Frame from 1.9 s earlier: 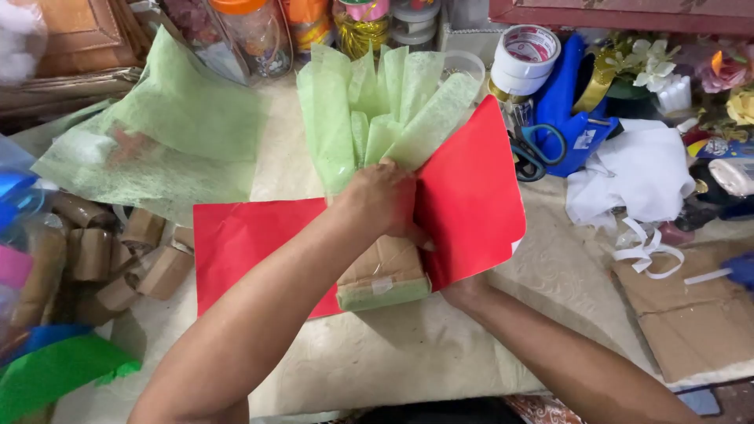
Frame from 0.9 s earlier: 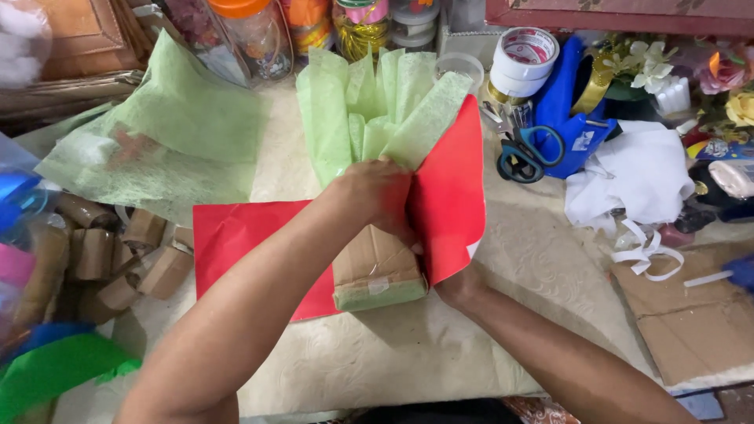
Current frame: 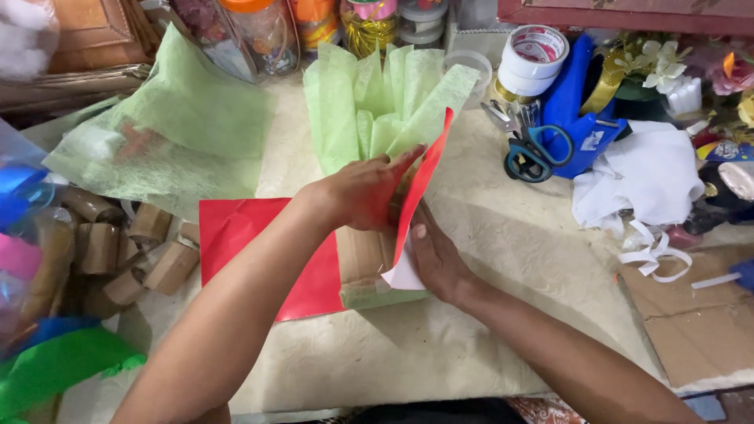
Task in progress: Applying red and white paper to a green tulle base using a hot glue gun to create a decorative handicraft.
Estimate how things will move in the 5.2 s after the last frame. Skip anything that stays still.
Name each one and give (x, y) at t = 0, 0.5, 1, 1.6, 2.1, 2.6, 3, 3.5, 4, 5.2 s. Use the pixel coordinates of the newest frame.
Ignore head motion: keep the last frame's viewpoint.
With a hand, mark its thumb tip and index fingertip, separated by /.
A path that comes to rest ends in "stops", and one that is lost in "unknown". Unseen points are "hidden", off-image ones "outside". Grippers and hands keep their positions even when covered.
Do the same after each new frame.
red paper sheet with white back: (406, 224) (401, 233) (405, 236) (407, 230) (429, 217) (438, 221) (438, 218) (439, 217) (434, 218) (349, 238)
left hand: (399, 237)/(418, 148) (405, 330)/(380, 223) (358, 292)/(373, 271) (405, 268)/(385, 277) (441, 269)/(422, 283) (403, 247)/(402, 206) (404, 250)/(398, 193) (401, 244)/(399, 190) (398, 247)/(401, 185) (326, 212)/(335, 218)
right hand: (414, 209)/(401, 179) (399, 228)/(383, 205) (422, 224)/(416, 194) (423, 163)/(411, 168) (424, 157)/(411, 159) (449, 198)/(437, 191) (453, 215)/(441, 202) (451, 222)/(440, 204) (419, 200)/(408, 171) (366, 232)/(390, 173)

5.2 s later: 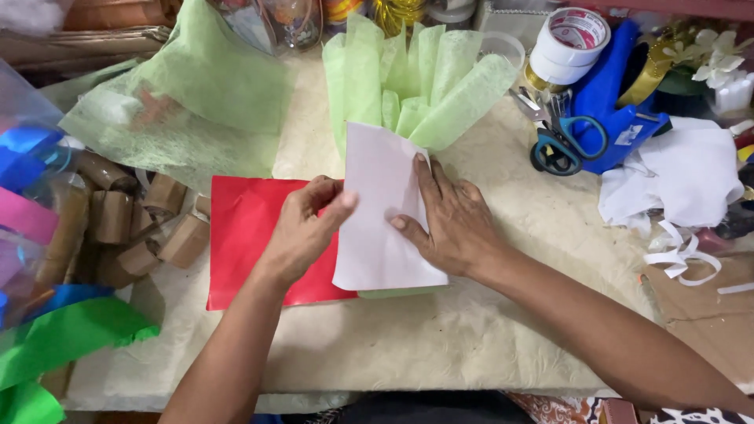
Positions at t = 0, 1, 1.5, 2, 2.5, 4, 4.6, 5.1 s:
red paper sheet with white back: (371, 224) (365, 234) (379, 239) (388, 239) stops
left hand: (351, 196)/(357, 203) (355, 214)/(354, 217) (378, 222)/(378, 228) (384, 229)/(378, 242) (383, 228)/(378, 242) (377, 226)/(374, 235) (383, 227)/(382, 235) (384, 227)/(378, 217)
right hand: (390, 219)/(416, 158) (399, 236)/(424, 172) (443, 221)/(445, 169) (459, 225)/(458, 173) (483, 266)/(481, 206) (426, 230)/(425, 182) (480, 236)/(466, 201) (470, 300)/(457, 214)

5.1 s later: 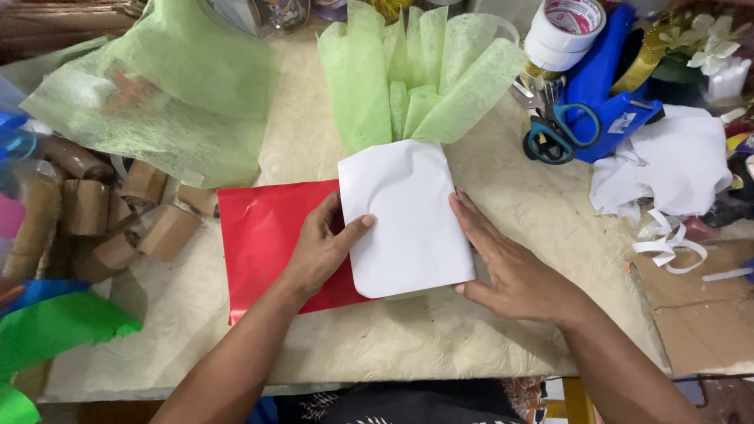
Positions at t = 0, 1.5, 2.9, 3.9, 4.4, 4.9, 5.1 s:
red paper sheet with white back: (382, 230) (382, 228) (387, 234) (400, 232) stops
cardboard base with green tulle: (398, 151) (399, 151) (413, 157) (424, 157) stops
left hand: (374, 216)/(368, 206) (383, 218)/(374, 221) (390, 224)/(384, 236) (404, 219)/(404, 237) (407, 220)/(406, 238) (394, 206)/(385, 204) (382, 178)/(380, 190)
right hand: (462, 289)/(449, 202) (510, 212)/(475, 183) (501, 234)/(465, 196) (490, 198)/(473, 166) (428, 219)/(435, 170) (422, 225)/(423, 175) (421, 224)/(419, 177)

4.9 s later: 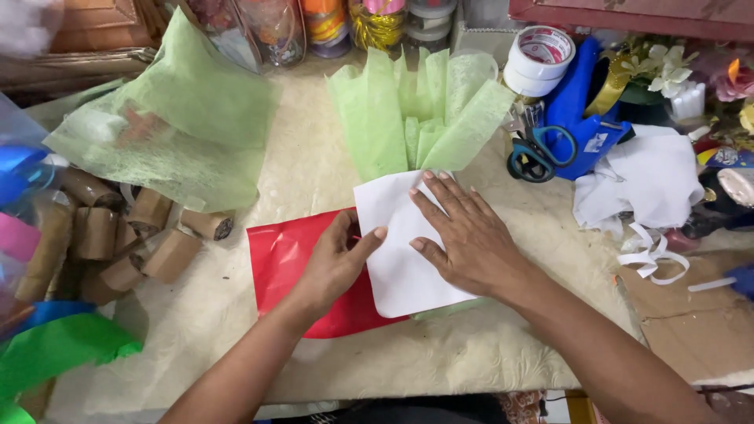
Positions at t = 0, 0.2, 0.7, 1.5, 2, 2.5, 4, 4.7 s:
red paper sheet with white back: (389, 252) (388, 253) (388, 251) (388, 254) (389, 250) (390, 249) (393, 249) (404, 244)
left hand: (385, 224)/(378, 223) (374, 199)/(373, 210) (367, 195)/(363, 209) (411, 226)/(404, 191) (445, 293)/(437, 196) (438, 288)/(456, 240) (418, 335)/(349, 228) (422, 265)/(440, 262)
right hand: (413, 242)/(413, 196) (412, 241)/(410, 197) (416, 243)/(408, 198) (416, 247)/(412, 202) (421, 232)/(421, 199) (469, 314)/(465, 240) (470, 308)/(477, 243) (452, 313)/(477, 238)

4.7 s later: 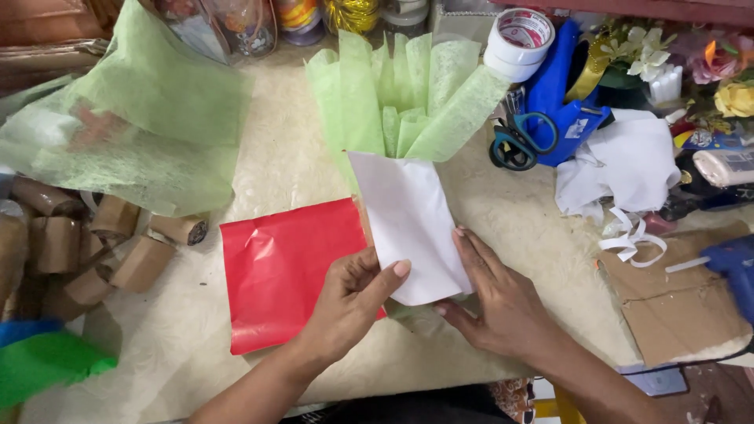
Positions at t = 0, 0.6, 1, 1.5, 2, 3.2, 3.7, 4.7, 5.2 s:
red paper sheet with white back: (386, 240) (381, 242) (380, 241) (378, 243) (374, 245) (365, 249) stops
left hand: (405, 263)/(423, 258) (424, 311)/(430, 272) (428, 291)/(430, 261) (430, 288)/(434, 266) (426, 300)/(418, 271) (384, 294)/(388, 284) (382, 294)/(383, 291) (374, 253)/(370, 271) (374, 265)/(367, 274)
right hand: (438, 307)/(460, 230) (474, 287)/(451, 241) (481, 287)/(450, 245) (475, 289)/(448, 248) (439, 309)/(443, 255) (442, 302)/(443, 254) (411, 234)/(416, 179) (388, 259)/(391, 194) (385, 281)/(366, 212)

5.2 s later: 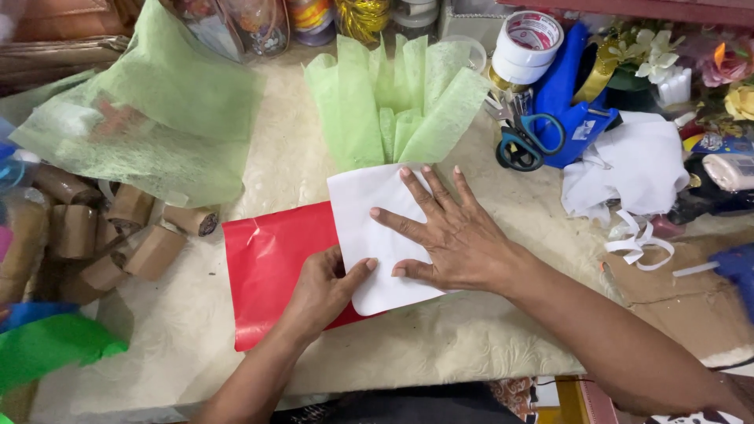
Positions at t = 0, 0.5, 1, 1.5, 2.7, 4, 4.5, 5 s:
red paper sheet with white back: (365, 247) (368, 247) (407, 232) (436, 226) (438, 229) (438, 232) (438, 236) (448, 235)
left hand: (378, 261)/(371, 270) (372, 245)/(363, 233) (389, 220)/(394, 216) (427, 218)/(415, 209) (411, 212)/(411, 190) (393, 176)/(403, 168) (391, 186)/(405, 165) (394, 184)/(402, 164)
right hand: (389, 276)/(372, 208) (393, 287)/(373, 210) (431, 259)/(397, 192) (498, 188)/(434, 156) (468, 202)/(461, 206) (476, 207)/(472, 210) (478, 211)/(466, 207) (491, 217)/(504, 226)

